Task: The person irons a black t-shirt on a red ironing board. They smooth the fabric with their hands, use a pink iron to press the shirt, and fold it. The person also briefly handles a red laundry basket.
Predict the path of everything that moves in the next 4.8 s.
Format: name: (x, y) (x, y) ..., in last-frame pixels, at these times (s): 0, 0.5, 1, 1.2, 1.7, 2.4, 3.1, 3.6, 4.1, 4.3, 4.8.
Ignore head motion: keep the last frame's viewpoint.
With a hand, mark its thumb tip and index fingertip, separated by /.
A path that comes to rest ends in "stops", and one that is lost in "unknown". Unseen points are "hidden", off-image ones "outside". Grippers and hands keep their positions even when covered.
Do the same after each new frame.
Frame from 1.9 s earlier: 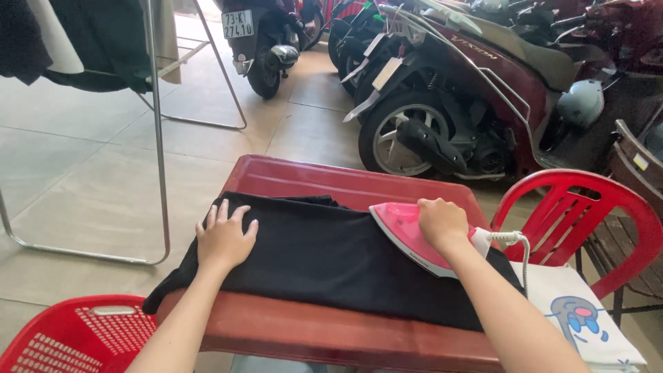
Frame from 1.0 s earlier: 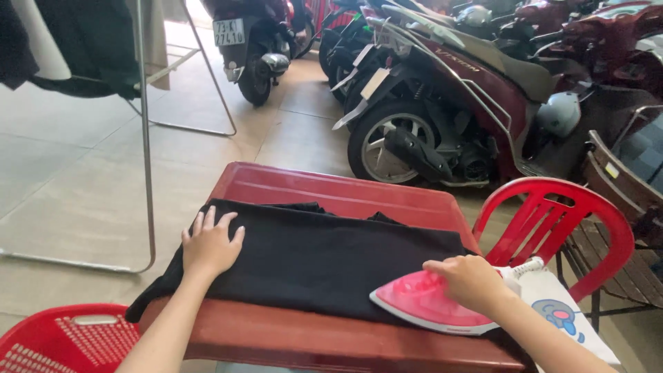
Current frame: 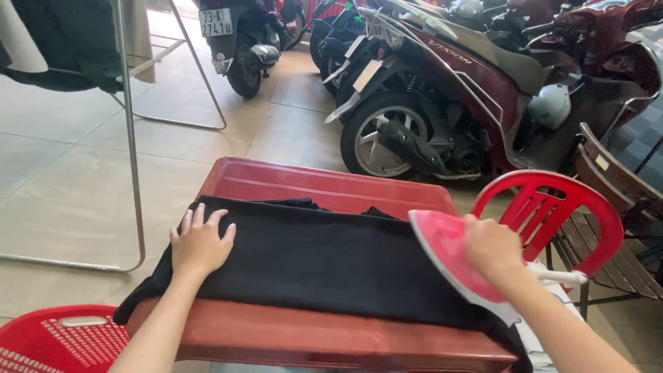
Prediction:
pink and white iron: (464, 263) (462, 267) (523, 279) (510, 259) (391, 272) (365, 275) (345, 283) (341, 263) (333, 255) (322, 264) (330, 246)
right hand: (477, 231)/(474, 232) (471, 236)/(468, 239) (534, 245)/(526, 251) (524, 239)/(519, 235) (399, 249)/(379, 235) (378, 260)/(354, 244) (358, 269)/(337, 253) (351, 244)/(334, 234) (339, 237)/(328, 228) (334, 251)/(317, 239) (340, 224)/(332, 217)

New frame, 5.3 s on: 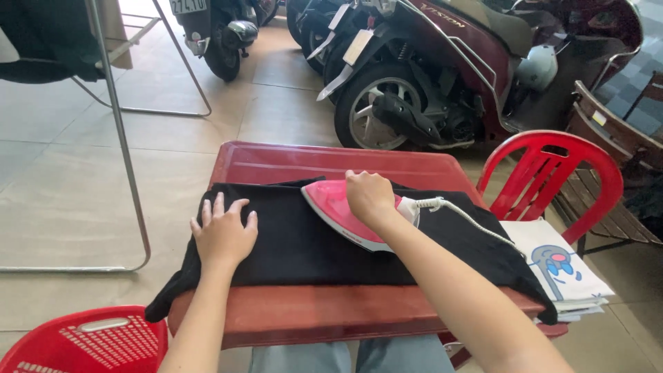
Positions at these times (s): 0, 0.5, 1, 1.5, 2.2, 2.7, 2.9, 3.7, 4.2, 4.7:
pink and white iron: (356, 213) (356, 208) (378, 190) (349, 202) (334, 212) (328, 207) (324, 206) (305, 200) (293, 200) (288, 190)
left hand: (253, 215)/(247, 203) (251, 216)/(246, 205) (247, 213)/(242, 200) (246, 211)/(242, 195) (244, 211)/(243, 195) (243, 207)/(240, 192) (225, 185)/(212, 185) (213, 185)/(209, 188) (213, 188)/(210, 189) (208, 185)/(206, 190)
right hand: (361, 188)/(354, 182) (357, 180)/(354, 182) (377, 159)/(378, 167) (364, 182)/(339, 169) (341, 191)/(314, 184) (330, 183)/(313, 176) (324, 182)/(306, 178) (307, 178)/(289, 167) (290, 177)/(276, 173) (288, 167)/(278, 163)

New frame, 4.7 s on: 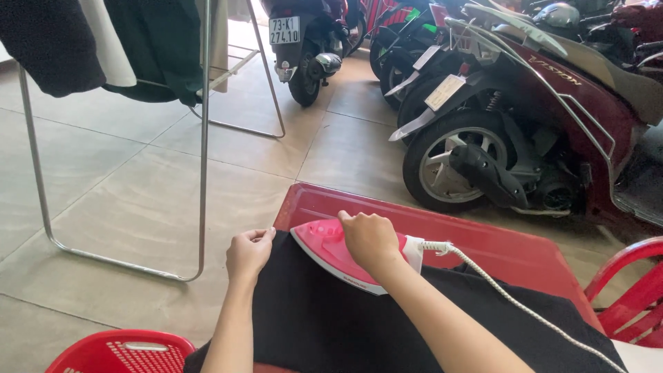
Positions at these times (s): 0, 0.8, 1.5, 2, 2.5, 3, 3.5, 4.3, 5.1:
pink and white iron: (352, 253) (347, 253) (345, 251) (349, 273) (343, 270) (339, 287) (334, 306) (330, 317) (326, 332)
left hand: (271, 232)/(268, 235) (272, 233)/(270, 233) (270, 234)/(267, 233) (276, 232)/(273, 235) (272, 230)/(270, 235) (273, 245)/(267, 249) stops
right hand: (358, 229)/(346, 220) (352, 230)/(338, 216) (351, 229)/(342, 219) (360, 240)/(344, 235) (356, 242)/(340, 239) (348, 267)/(322, 248) (343, 280)/(326, 277) (338, 286)/(327, 289) (335, 307)/(307, 300)

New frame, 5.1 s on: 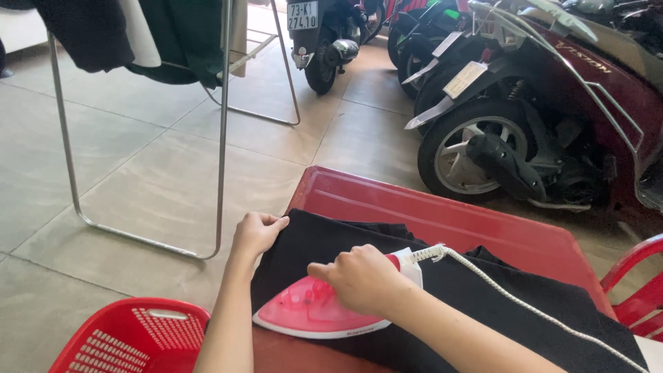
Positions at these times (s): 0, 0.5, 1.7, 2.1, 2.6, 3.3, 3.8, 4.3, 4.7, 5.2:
pink and white iron: (337, 303) (343, 320) (429, 360) (454, 295) (488, 274) (392, 293) (411, 248) (361, 267) (362, 227) (356, 240)
left hand: (287, 220)/(283, 227) (288, 220)/(283, 227) (284, 218)/(275, 220) (285, 218)/(275, 224) (306, 213)/(299, 205) (299, 215)/(310, 197) (289, 208)/(298, 202) (284, 213)/(285, 217) (292, 210)/(288, 219) (290, 208)/(288, 214)
right hand: (346, 279)/(320, 272) (347, 293)/(325, 288) (436, 332)/(413, 314) (464, 272)/(440, 249) (500, 248)/(484, 232) (401, 265)/(391, 266) (421, 219)/(409, 217) (371, 244)/(358, 244) (372, 203)/(365, 202) (365, 212)/(356, 210)

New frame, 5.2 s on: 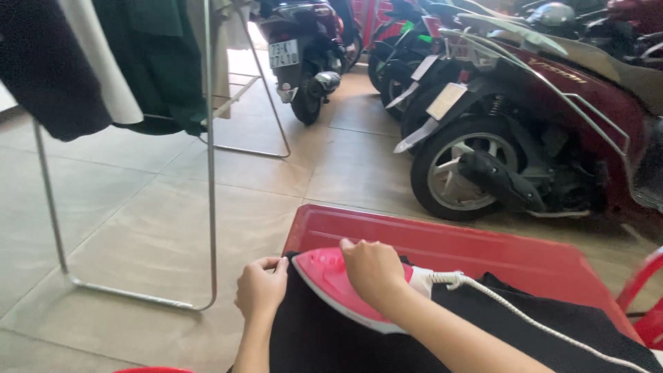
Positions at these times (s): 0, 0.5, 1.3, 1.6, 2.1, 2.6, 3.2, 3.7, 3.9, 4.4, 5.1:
pink and white iron: (356, 286) (378, 297) outside outside outside outside (603, 327) (509, 361) outside outside (640, 256)
left hand: (283, 259)/(283, 264) (283, 263)/(284, 267) (345, 270)/(341, 247) (370, 308)/(369, 275) (372, 306)/(368, 273) (403, 304)/(396, 255) outside/(485, 358) (346, 310)/(341, 275) (336, 322)/(333, 291) (331, 324)/(329, 290) (326, 323)/(328, 288)
right hand: (363, 255)/(354, 253) (388, 268)/(371, 260) outside outside outside outside/(639, 348) (610, 290)/(596, 290) (528, 330)/(490, 310) (491, 364)/(459, 355) outside outside

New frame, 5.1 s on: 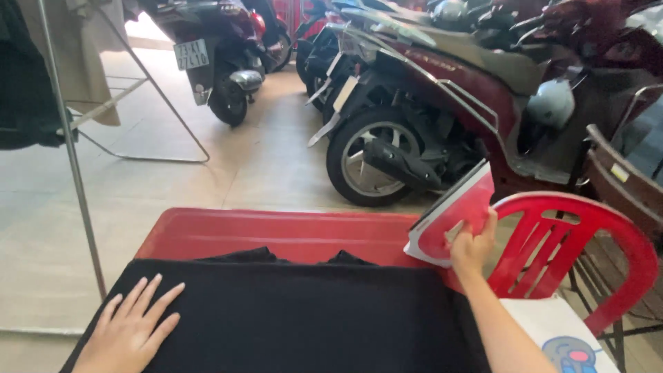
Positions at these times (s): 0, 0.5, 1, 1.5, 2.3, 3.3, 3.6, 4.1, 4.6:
pink and white iron: (456, 218) (459, 224) (459, 224) (459, 224) (459, 224) (459, 224) (459, 224) (455, 224) (562, 249)
black t-shirt: (290, 319) (290, 319) (282, 315) (281, 268) (255, 331) (249, 305) (249, 305) (249, 305) (281, 254)
left hand: (176, 322)/(182, 287) (175, 321)/(180, 285) (180, 275)/(180, 268) (181, 215)/(171, 205) outside (291, 312)/(304, 284) (308, 292)/(315, 264) (372, 282)/(375, 259) (405, 257)/(397, 232)
right hand: (473, 221)/(477, 210) (460, 248)/(501, 226) (402, 287)/(391, 270) (378, 237)/(375, 221) outside (376, 284)/(377, 264) (401, 269)/(384, 253) (453, 234)/(464, 211) (578, 236)/(564, 220)

